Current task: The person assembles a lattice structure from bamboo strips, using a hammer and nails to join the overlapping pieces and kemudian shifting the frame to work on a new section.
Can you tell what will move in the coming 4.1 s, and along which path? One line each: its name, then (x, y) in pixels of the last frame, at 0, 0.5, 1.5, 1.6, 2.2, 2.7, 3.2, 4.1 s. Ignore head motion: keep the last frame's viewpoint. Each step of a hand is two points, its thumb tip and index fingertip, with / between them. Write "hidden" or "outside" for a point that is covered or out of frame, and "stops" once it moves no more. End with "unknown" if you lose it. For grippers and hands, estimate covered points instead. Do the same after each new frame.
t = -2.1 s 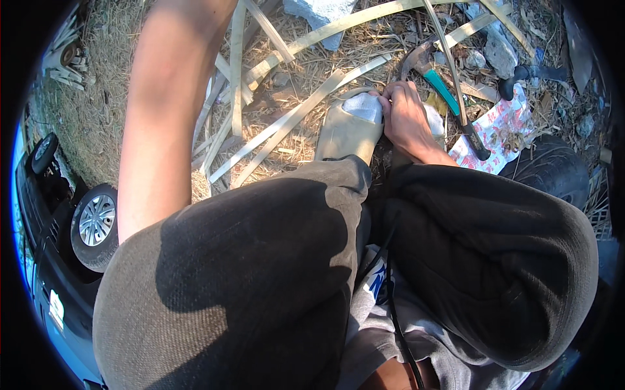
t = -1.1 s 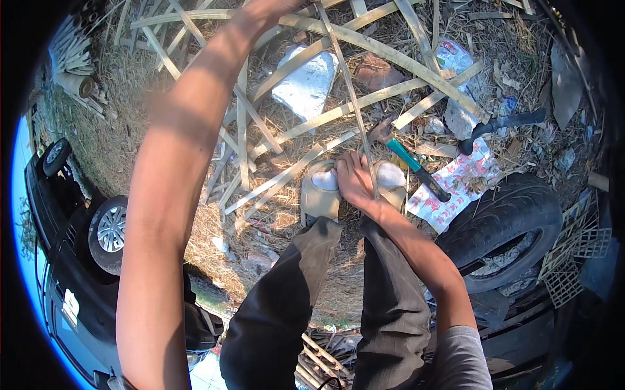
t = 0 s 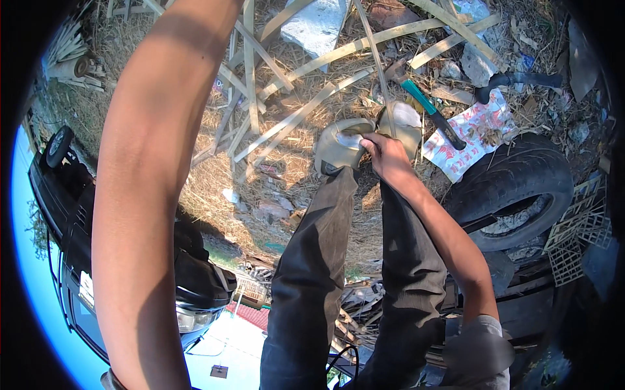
claw hammer with green and black handle: (423, 100) (423, 100) (423, 100) (423, 100) (419, 98) (453, 132) (450, 130) (439, 121)
thin bamboo strip: (374, 51) (374, 51) (374, 51) (374, 51) (374, 51) (374, 51) (374, 51) (362, 14)
right hand: (363, 140)/(364, 134) (360, 130)/(361, 128) (397, 130)/(401, 119) (417, 122)/(425, 113) (421, 108)/(432, 99) (447, 143)/(463, 145) (489, 214)/(490, 221) (423, 131)/(418, 145)

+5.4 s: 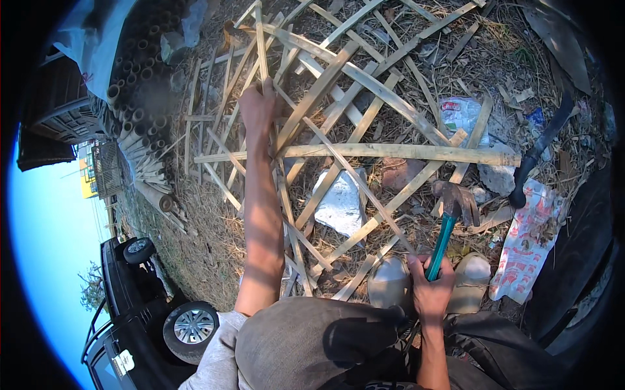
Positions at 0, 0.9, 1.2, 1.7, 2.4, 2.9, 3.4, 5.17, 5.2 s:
claw hammer with green and black handle: (441, 246) (454, 236) (445, 235) (432, 229) (429, 218) (430, 212) (434, 207) (413, 255) (412, 255)
bamboo lattice frame: (278, 149) (280, 147) (285, 145) (280, 145) (264, 165) stops
thin bamboo strip: (347, 168) (352, 148) (355, 159) (347, 169) (339, 156) (346, 167) (344, 164) (367, 178) (354, 193)
left hand: (268, 80)/(264, 92) (287, 78)/(270, 74) (294, 77)/(277, 72) (286, 76)/(276, 74) (333, 125)/(282, 113) (351, 120)/(284, 130) (350, 115)/(284, 124) (390, 159)/(377, 134) (387, 172)/(373, 146)
right hand: (413, 259)/(421, 266) (430, 241)/(440, 243) (424, 235)/(438, 237) (410, 213)/(425, 215) (412, 193)/(425, 202) (412, 178)/(412, 185) (408, 177)/(412, 180) (418, 215)/(436, 212) (414, 213)/(436, 209)

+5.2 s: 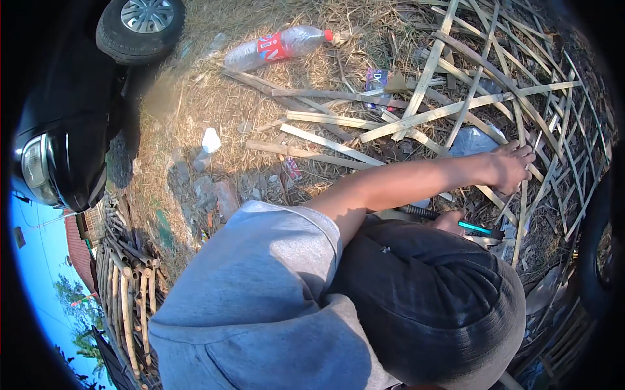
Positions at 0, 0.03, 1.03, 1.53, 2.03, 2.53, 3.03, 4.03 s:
claw hammer with green and black handle: (467, 226) (468, 225) (460, 212) stops
thin bamboo strip: (524, 185) (526, 184) (511, 163) (505, 171) (533, 268) hidden hidden hidden
wide pale bamboo strip: hidden hidden (268, 3) (512, 88) (532, 142) (529, 195) (520, 173) (528, 156)
left hand: (514, 186)/(523, 173) (514, 189)/(523, 175) (203, 14)/(203, 8) (511, 89)/(507, 104) (523, 143)/(529, 157) (507, 224)/(505, 234) (511, 109)/(513, 75) (513, 119)/(507, 79)
right hand: (480, 213)/(472, 222) (481, 210)/(475, 221) (460, 239)/(465, 242) (477, 224)/(462, 231) (495, 365)/(481, 366) (490, 260)/(462, 265) (457, 268)/(438, 280) (491, 230)/(478, 242)

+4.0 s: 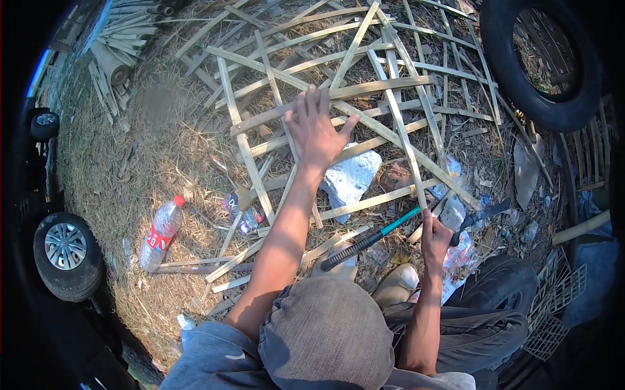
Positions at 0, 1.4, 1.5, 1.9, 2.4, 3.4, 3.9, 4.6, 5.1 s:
claw hammer with green and black handle: (389, 229) (389, 229) (389, 229) (389, 229) (389, 229) (384, 221) (429, 266) (435, 287) (433, 289)
wide pale bamboo strip: (400, 127) (403, 125) (401, 125) (400, 117) (397, 103) (411, 132) stops
left hand: (358, 117)/(323, 89) (373, 76)/(338, 47) (372, 78)/(337, 50) (368, 77)/(336, 52) (372, 78)/(339, 51) (381, 100)/(355, 65) (405, 187)/(393, 182) (411, 176)/(405, 191) (407, 176)/(400, 184)
right hand: (426, 211)/(426, 227) (421, 205)/(420, 221) (421, 205)/(419, 222) (420, 199)/(419, 219) (434, 180)/(420, 198) (365, 233)/(367, 243) (423, 270)/(397, 285) (441, 291)/(429, 310) (439, 292)/(430, 309)

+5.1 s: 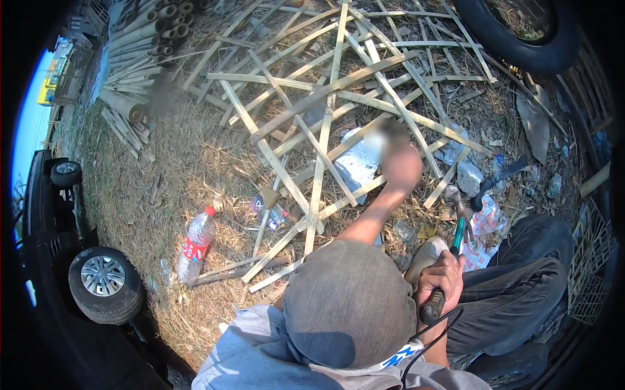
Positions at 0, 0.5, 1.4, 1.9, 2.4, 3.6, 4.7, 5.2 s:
claw hammer with green and black handle: (456, 244) (452, 225) (448, 236) (442, 225) (443, 215) (434, 236) (442, 232) (453, 205)
wide pale bamboo strip: (398, 102) (398, 102) (398, 102) (398, 102) (398, 102) (398, 102) (392, 91) (404, 100)
left hand: (416, 150)/(413, 160) (417, 148)/(414, 160) (342, 56)/(299, 42) (342, 53)/(301, 40) unknown
right hand: (467, 251)/(459, 269) (465, 239)/(458, 260) (459, 252)/(451, 272) (451, 243)/(444, 264) (455, 227)/(449, 249) (438, 241)/(424, 261) (450, 241)/(430, 261) (457, 219)/(431, 248)

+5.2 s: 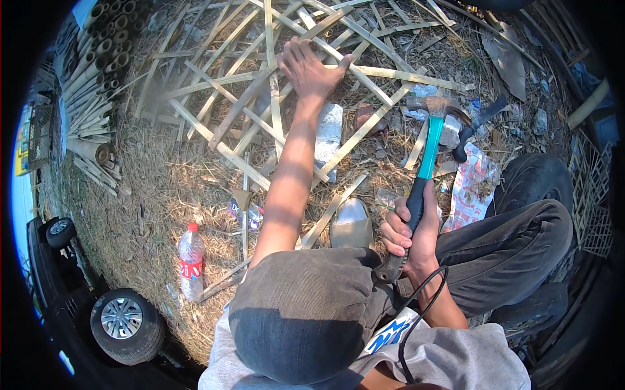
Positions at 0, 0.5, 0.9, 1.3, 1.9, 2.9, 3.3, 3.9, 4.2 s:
claw hammer with green and black handle: (426, 168) (424, 170) (440, 168) (451, 158) (416, 141) (400, 164) (399, 166) (412, 160) (410, 161)
bamboo lattice frame: (272, 72) (275, 72) (271, 74) (267, 56) hidden outside outside outside outside
wide pale bamboo strip: (347, 64) (345, 53) (331, 52) (339, 29) hidden outside outside stops
left hand: (354, 60)/(303, 40) (327, 57)/(291, 42) (297, 63)/(272, 65) (279, 44)/(260, 52) unknown
right hand: (434, 181)/(411, 218) (418, 193)/(400, 220) (436, 179)/(416, 200) (443, 168)/(424, 188) (406, 148)/(393, 171) (383, 166)/(381, 179) (384, 166)/(384, 182) (388, 169)/(392, 180) (386, 170)/(389, 181)

